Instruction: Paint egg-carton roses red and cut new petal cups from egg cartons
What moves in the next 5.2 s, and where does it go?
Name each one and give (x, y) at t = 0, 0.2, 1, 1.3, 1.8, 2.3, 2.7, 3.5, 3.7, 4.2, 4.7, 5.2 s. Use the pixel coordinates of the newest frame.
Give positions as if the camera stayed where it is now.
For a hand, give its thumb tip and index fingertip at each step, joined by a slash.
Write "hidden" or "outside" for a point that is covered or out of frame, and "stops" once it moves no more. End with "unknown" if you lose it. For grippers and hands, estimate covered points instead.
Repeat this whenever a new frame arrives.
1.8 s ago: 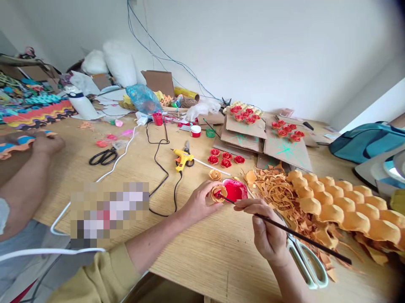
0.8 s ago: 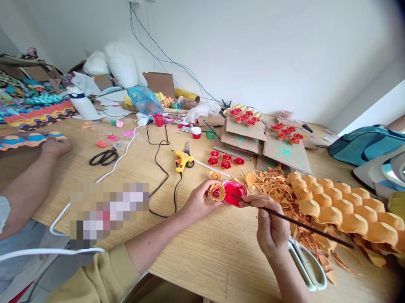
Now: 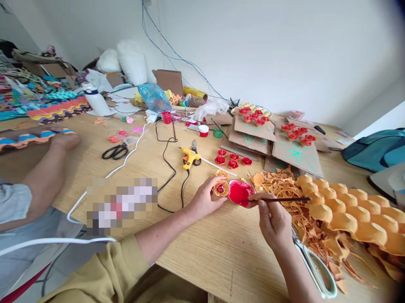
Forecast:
long dark paintbrush: (276, 199) (282, 198) (311, 203) (303, 224) (286, 226) (283, 234) (273, 246) (278, 202) (265, 198) (290, 202) (279, 236) (278, 241)
left hand: (224, 198)/(226, 180) (224, 197)/(226, 179) (224, 196)/(226, 181) (227, 201)/(229, 185) (229, 202)/(230, 187) (228, 201)/(231, 186) (227, 201)/(231, 187) (227, 198)/(225, 183) (224, 197)/(222, 179) (222, 196)/(224, 178) (226, 197)/(227, 182) (225, 199)/(229, 185)
right hand: (259, 201)/(252, 202) (264, 200)/(256, 200) (280, 197)/(272, 196) (262, 208)/(254, 206) (253, 212)/(244, 208) (251, 216)/(242, 211) (248, 221)/(237, 219) (257, 202)/(250, 200) (252, 200)/(246, 199) (264, 201)/(256, 198) (248, 216)/(241, 211) (247, 218)/(240, 211)

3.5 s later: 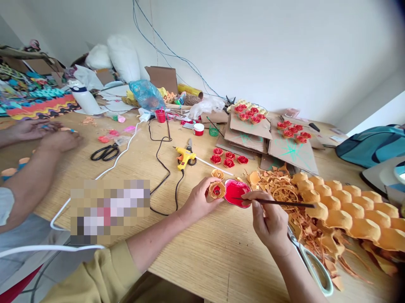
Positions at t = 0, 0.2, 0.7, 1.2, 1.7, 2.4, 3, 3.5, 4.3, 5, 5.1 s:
long dark paintbrush: (275, 202) (262, 198) (287, 202) (276, 239) (276, 244) (270, 242) (265, 239) (268, 234) (262, 195) (292, 224) (284, 234)
right hand: (254, 202)/(246, 201) (249, 200)/(242, 200) (260, 201)/(252, 198) (244, 218)/(237, 213) (243, 220)/(236, 213) (242, 220)/(234, 215) (241, 216)/(233, 214) (243, 216)/(235, 211) (249, 198)/(244, 199) (260, 209)/(253, 206) (253, 214)/(245, 209)

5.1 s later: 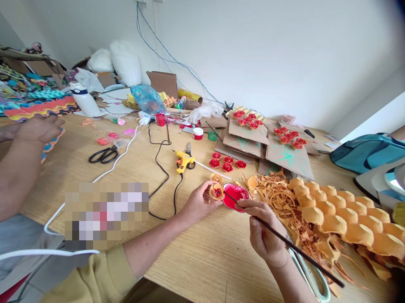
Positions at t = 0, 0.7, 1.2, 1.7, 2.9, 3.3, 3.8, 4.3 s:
orange egg-carton rose with red center: (216, 192) (218, 194) (216, 193) (217, 193) (214, 191) (215, 192) (221, 199) (222, 200)
long dark paintbrush: (282, 238) (264, 243) (258, 243) (256, 252) (263, 200) (261, 197) (286, 219) (287, 229)
left hand: (224, 202)/(219, 187) (226, 203)/(219, 189) (226, 203)/(217, 187) (226, 203)/(217, 187) (222, 200)/(216, 183) (221, 201)/(218, 185) (223, 207)/(227, 193) (223, 207)/(228, 194)
right hand: (251, 218)/(244, 214) (240, 221)/(232, 216) (237, 221)/(229, 219) (238, 224)/(228, 220) (248, 203)/(245, 205) (248, 201)/(245, 204) (259, 211)/(254, 207) (256, 217)/(250, 216)

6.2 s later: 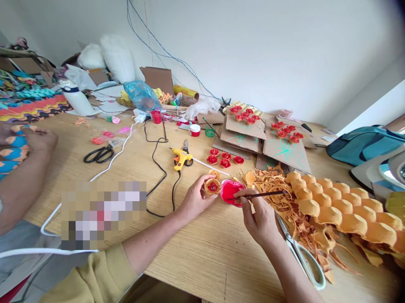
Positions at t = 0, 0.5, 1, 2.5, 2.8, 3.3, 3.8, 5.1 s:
orange egg-carton rose with red center: (212, 186) (212, 188) (217, 193) (214, 192) (213, 189) (211, 184) (211, 184) (216, 191)
long dark paintbrush: (257, 195) (268, 195) (273, 224) (267, 235) (291, 212) (262, 191) (259, 189) (254, 248)
left hand: (215, 196)/(215, 179) (216, 196)/(216, 182) (219, 200)/(221, 187) (222, 199)/(217, 185) (220, 197)/(216, 180) (217, 194)/(214, 179) (218, 193)/(212, 178) (220, 201)/(217, 185)
right hand: (243, 198)/(237, 199) (250, 198)/(243, 196) (244, 210)/(237, 206) (240, 217)/(234, 214) (256, 204)/(254, 199) (246, 195)/(244, 196) (244, 195)/(244, 198) (231, 224)/(223, 218)

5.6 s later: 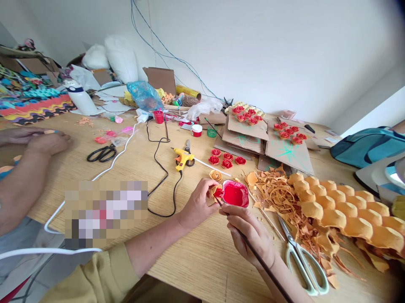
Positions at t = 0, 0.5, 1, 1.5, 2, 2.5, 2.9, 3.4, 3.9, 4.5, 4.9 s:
long dark paintbrush: (254, 251) (260, 251) (269, 250) (268, 247) (265, 243) (273, 199) (263, 196) (272, 197) (271, 231) (267, 235) (275, 233)
right hand: (232, 226)/(224, 221) (235, 224)/(229, 220) (238, 223)/(233, 218) (236, 219)/(231, 215) (235, 218)/(230, 215) (253, 200)/(246, 198) (248, 199)/(243, 201) (255, 199)/(248, 198) (243, 216)/(235, 216) (240, 218)/(232, 216) (244, 218)/(237, 216)

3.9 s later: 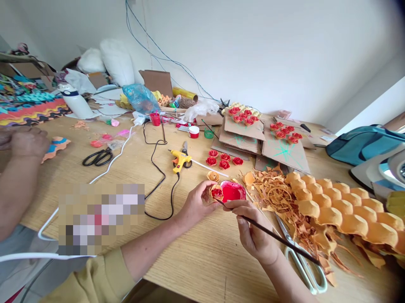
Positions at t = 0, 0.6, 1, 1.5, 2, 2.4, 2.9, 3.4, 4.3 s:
long dark paintbrush: (267, 231) (263, 235) (271, 233) (279, 230) (277, 222) (277, 219) (286, 206) (283, 208) (280, 210)
right hand: (239, 217)/(232, 216) (237, 219)/(229, 217) (241, 218)/(233, 217) (245, 216)/(239, 214) (247, 214)/(240, 212) (250, 212)/(244, 209) (260, 203)/(255, 201) (257, 204)/(252, 202) (253, 205)/(248, 203)

